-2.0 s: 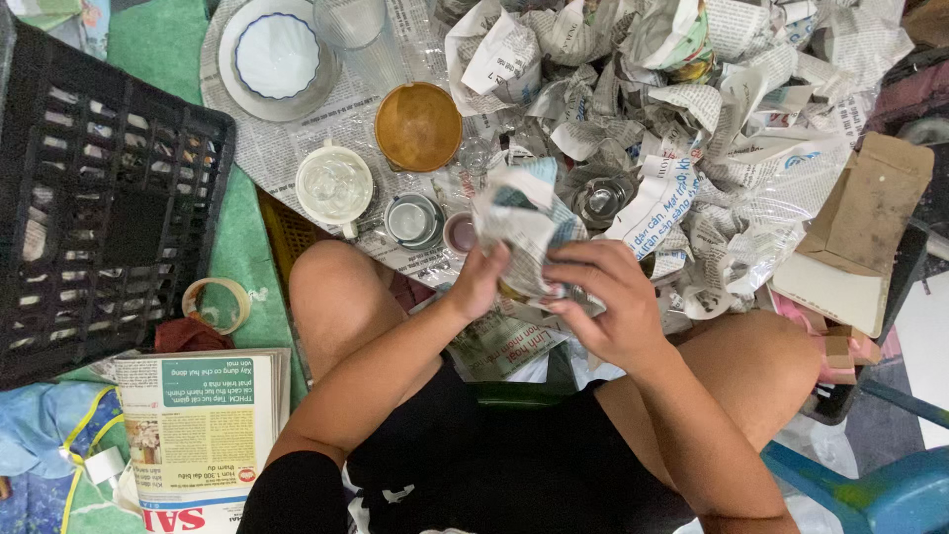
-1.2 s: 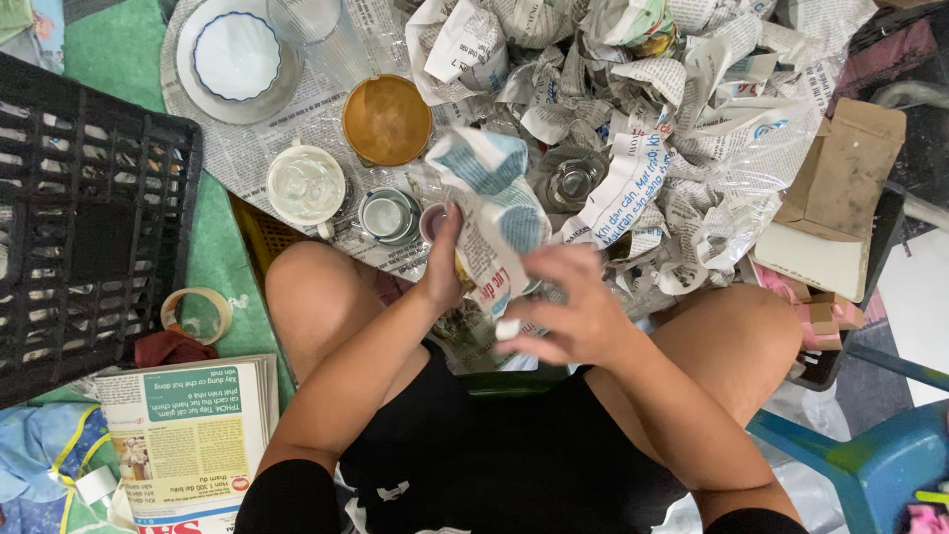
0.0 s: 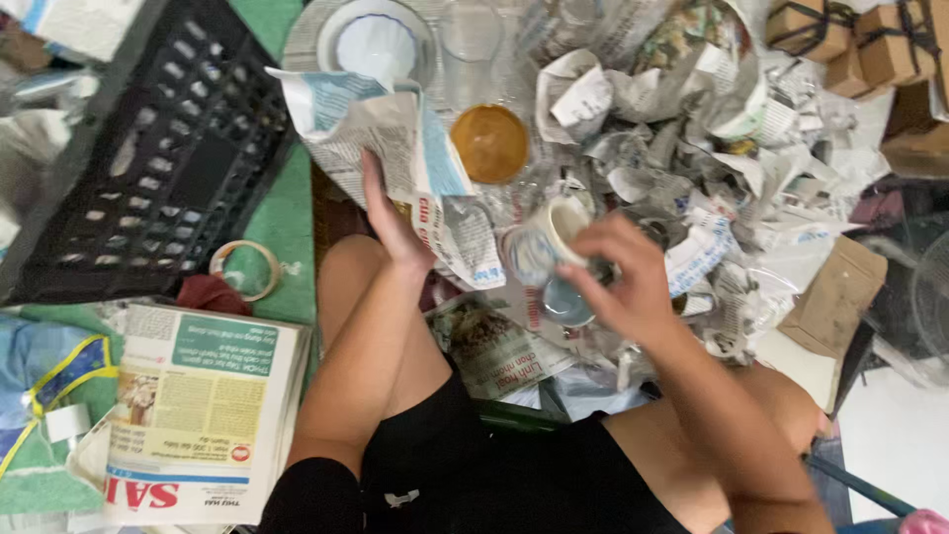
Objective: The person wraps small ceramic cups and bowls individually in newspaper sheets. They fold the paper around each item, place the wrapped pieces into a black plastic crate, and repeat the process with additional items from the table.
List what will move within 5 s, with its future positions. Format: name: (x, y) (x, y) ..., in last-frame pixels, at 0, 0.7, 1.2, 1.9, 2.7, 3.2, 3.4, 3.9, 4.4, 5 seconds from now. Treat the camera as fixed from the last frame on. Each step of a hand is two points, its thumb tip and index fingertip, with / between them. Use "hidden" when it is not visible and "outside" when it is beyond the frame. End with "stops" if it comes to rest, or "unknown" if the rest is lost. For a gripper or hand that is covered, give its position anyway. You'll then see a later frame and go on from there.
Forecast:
newspaper sheet with light blue panel: (397, 163) (402, 166) (445, 166) (612, 291) (569, 332) (584, 308) (563, 302) (573, 332) (580, 340) (564, 376)
white mug with blue pattern: (543, 242) (479, 119) (483, 122) (514, 146) stops
left hand: (362, 161)/(399, 127) (374, 159)/(420, 133) (424, 186)/(471, 187) (533, 232)/(560, 190) (526, 265)/(527, 252) (544, 285)/(543, 267) (531, 274)/(530, 256) (525, 292)/(530, 292) (536, 326)/(551, 308) (580, 344)/(569, 325)
right hand: (560, 270)/(569, 257) (489, 145)/(494, 141) (512, 136)/(507, 112) (707, 284)/(711, 275) (666, 301)/(661, 284) (688, 265)/(688, 247) (637, 317)/(646, 288) (644, 313)/(649, 305) (638, 315)/(655, 294) (605, 323)/(611, 323)

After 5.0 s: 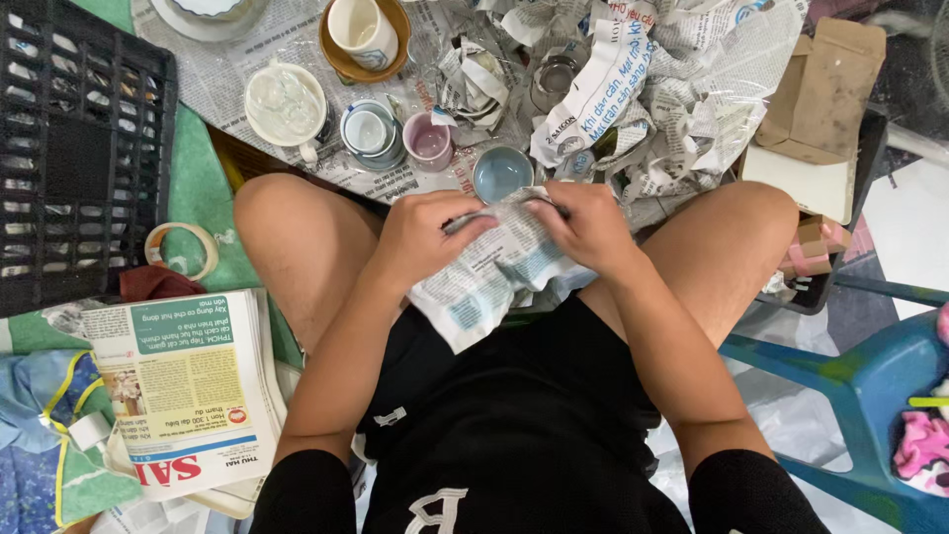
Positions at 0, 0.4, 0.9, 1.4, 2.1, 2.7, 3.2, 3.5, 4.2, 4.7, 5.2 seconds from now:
newspaper sheet with light blue panel: (497, 267) (530, 235) (512, 244) (500, 189) (493, 217) (499, 213) (501, 228) (505, 252) (503, 209) (514, 199) (502, 238)
left hand: (496, 225)/(482, 210) (474, 227)/(456, 225) (491, 239)/(487, 223) (473, 188)/(469, 182) (454, 191)/(451, 186) (438, 212)/(455, 190) (474, 205)/(472, 191) (477, 231)/(480, 204) (465, 194)/(467, 178) (459, 202)/(480, 206) (492, 216)/(492, 203)
right hand: (531, 204)/(538, 202) (590, 161)/(602, 164) (549, 213)/(547, 170) (551, 198)/(556, 144) (539, 192)/(535, 182) (536, 205)/(534, 170) (526, 192)/(537, 184) (522, 213)/(522, 201) (531, 192)/(525, 172) (550, 177)/(532, 153) (522, 204)/(518, 162)

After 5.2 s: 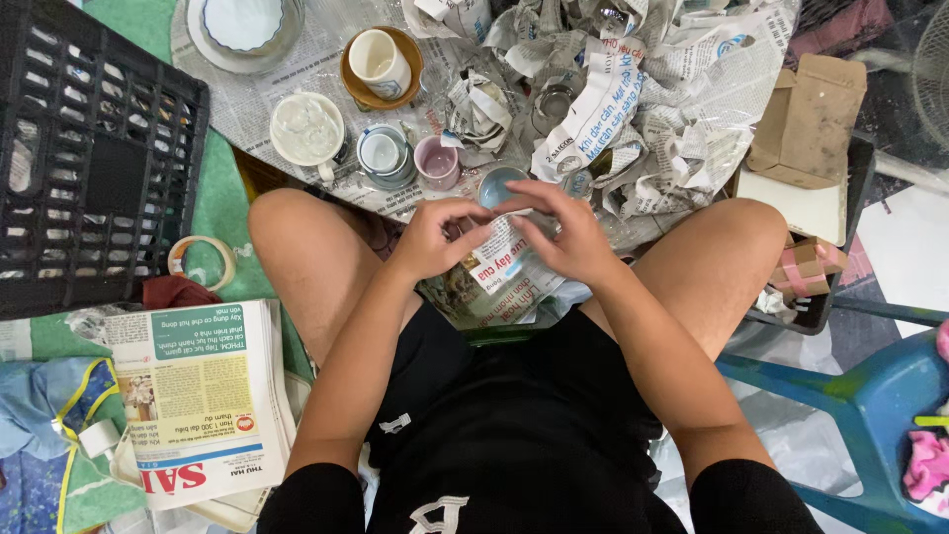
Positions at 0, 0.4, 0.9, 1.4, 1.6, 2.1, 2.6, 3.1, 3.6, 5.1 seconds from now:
newspaper sheet with light blue panel: (498, 252) (511, 239) (506, 204) (501, 220) (498, 215) (496, 218) (494, 232) (310, 231) outside hidden
left hand: (489, 232)/(489, 221) (495, 229)/(492, 221) (488, 220)/(486, 204) (463, 220)/(476, 223) (464, 216)/(480, 217) (479, 204)/(480, 194) (487, 219)/(483, 213) (276, 231)/(270, 219) outside (321, 54)/(434, 15)
right hand: (516, 220)/(511, 181) (521, 206)/(522, 197) (521, 220)/(525, 175) (538, 219)/(523, 221) (518, 214)/(512, 193) (511, 211)/(505, 196) (508, 212)/(503, 205) (410, 266)/(379, 227) (343, 329)/(309, 297) (543, 192)/(503, 176)

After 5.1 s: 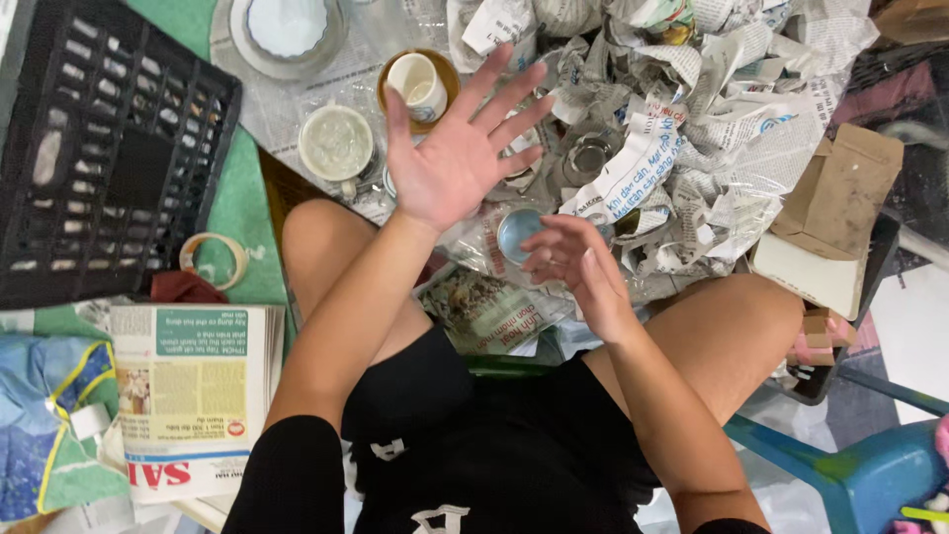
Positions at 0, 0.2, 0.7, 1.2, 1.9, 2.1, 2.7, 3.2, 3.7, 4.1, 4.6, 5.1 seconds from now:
torn newspaper sheet with round blue logo: (519, 160) (519, 160) (519, 160) (519, 160) (513, 149) (504, 151) (524, 145) (519, 156) (548, 137) (553, 144) (545, 144) (517, 156)
left hand: (381, 88)/(503, 55) (371, 92)/(498, 62) (340, 146)/(506, 145) (401, 146)/(432, 178) (401, 117)/(435, 128) (415, 119)/(442, 117) (537, 199)/(501, 110) (519, 205)/(495, 118) (498, 171)/(501, 155) (511, 192)/(508, 171) (476, 149)/(484, 153) (468, 155)/(484, 155)
right hand: (591, 253)/(547, 222) (598, 251)/(551, 222) (641, 239)/(571, 207) (554, 232)/(537, 218) (536, 164)/(533, 155) (521, 154)/(526, 147) (563, 158)/(557, 156) (551, 184)/(546, 180) (582, 167)/(581, 176) (600, 163)/(597, 168) (570, 199)/(564, 187) (541, 201)/(546, 185)

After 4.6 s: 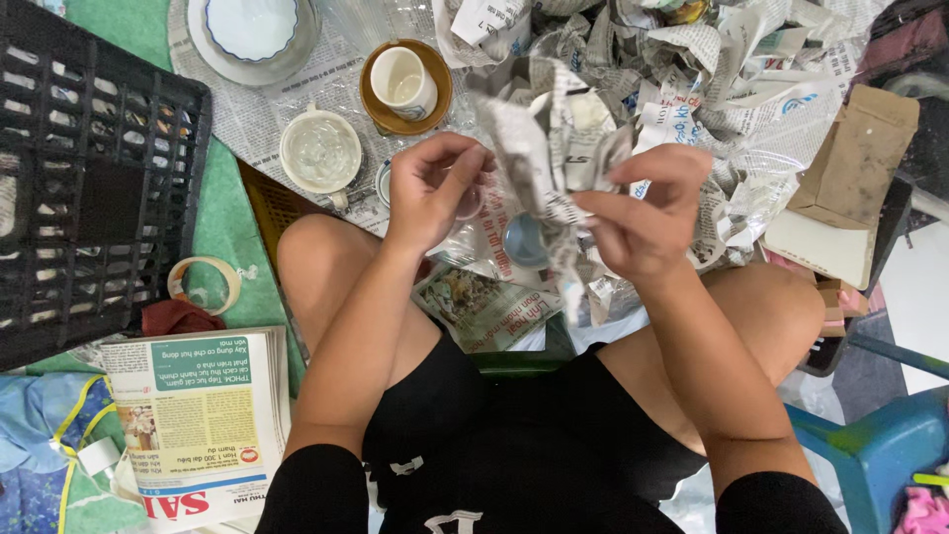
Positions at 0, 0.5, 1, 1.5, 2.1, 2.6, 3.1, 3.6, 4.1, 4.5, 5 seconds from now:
torn newspaper sheet with round blue logo: (555, 156) (521, 165) (402, 148) (397, 140) (413, 141) (458, 143) (733, 345) (708, 344) (556, 286) (557, 283) (575, 289)
white cup with turquoise inside: hidden hidden (570, 132) (508, 162) (518, 160) (524, 157) (531, 153) stops
left hand: (474, 155)/(482, 157) (467, 163)/(483, 161) (329, 142)/(329, 118) (322, 121)/(348, 94) (316, 143)/(349, 115) (362, 143)/(381, 133) (616, 278)/(627, 257) (665, 278)/(693, 204) (502, 201)/(497, 215) (506, 217)/(506, 209) (513, 248)/(523, 225)
right hand: (581, 209)/(576, 200) (548, 210)/(554, 195) (589, 159)/(602, 155) (509, 185)/(518, 175) (514, 194)/(519, 193) (508, 206)/(517, 201) (803, 479)/(835, 311) (753, 328)/(751, 318) (601, 252)/(597, 241) (607, 233)/(602, 219) (612, 245)/(615, 218)

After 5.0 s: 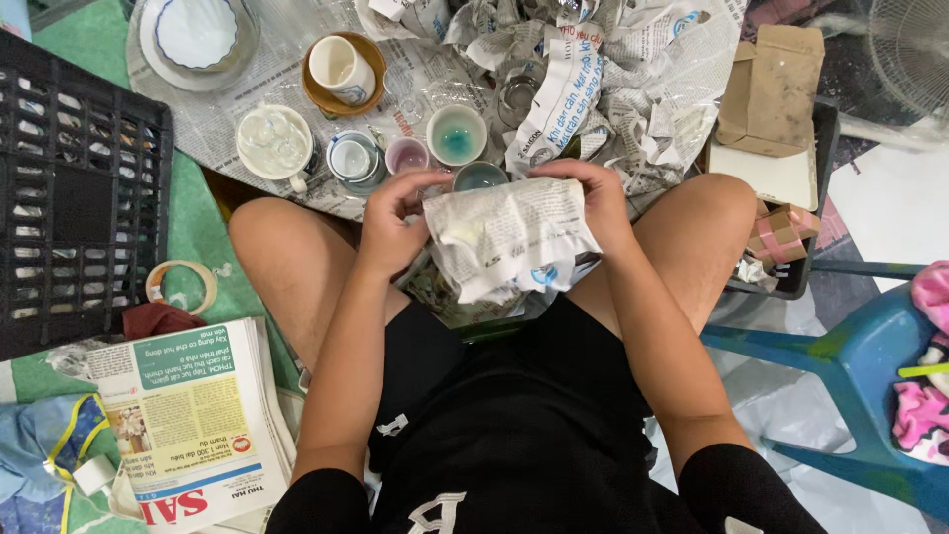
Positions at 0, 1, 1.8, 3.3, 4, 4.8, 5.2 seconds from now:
torn newspaper sheet with round blue logo: (507, 234) (491, 230) (502, 239) (502, 210) (490, 210) (498, 226) (503, 244)
left hand: (446, 209)/(450, 185) (440, 220)/(443, 206) (449, 215)/(449, 212) (485, 218)/(483, 207) (457, 208)/(456, 195) (435, 213)/(457, 216) (487, 234)/(486, 217)
right hand: (541, 197)/(537, 171) (525, 208)/(540, 157) (547, 184)/(542, 179) (526, 233)/(559, 124) (521, 200)/(518, 186) (529, 211)/(552, 188) (509, 234)/(521, 218)

